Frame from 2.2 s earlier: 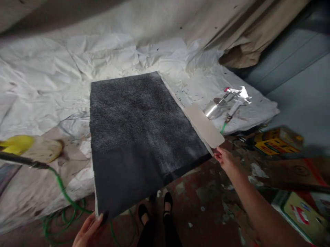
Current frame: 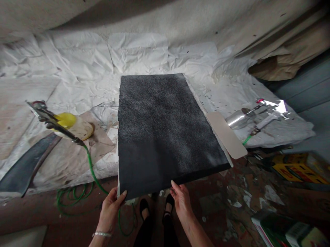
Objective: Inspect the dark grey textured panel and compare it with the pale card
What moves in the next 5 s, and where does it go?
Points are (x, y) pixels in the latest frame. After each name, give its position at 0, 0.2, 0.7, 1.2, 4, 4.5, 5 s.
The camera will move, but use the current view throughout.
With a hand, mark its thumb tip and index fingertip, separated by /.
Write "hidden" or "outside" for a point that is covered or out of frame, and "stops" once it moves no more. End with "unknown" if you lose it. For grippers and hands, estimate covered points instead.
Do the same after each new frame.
pale rounded-corner card: (227, 135) (227, 135) (227, 135) (227, 135) (186, 232) (152, 218) (155, 209)
right hand: (172, 181)/(174, 180) (172, 181)/(173, 180) (173, 181)/(174, 180) (174, 185)/(175, 184) (234, 206)/(225, 200) (200, 210)/(203, 214) (196, 203)/(198, 207)

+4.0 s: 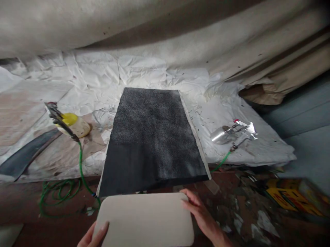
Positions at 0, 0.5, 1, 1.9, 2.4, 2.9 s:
pale rounded-corner card: (143, 220) (120, 209) (124, 202) (121, 201) (121, 200) (125, 198)
right hand: (182, 200)/(179, 196) (161, 205)/(163, 210) (159, 200)/(162, 204) (153, 199)/(156, 204) (158, 201)/(160, 206) (160, 200)/(162, 205)

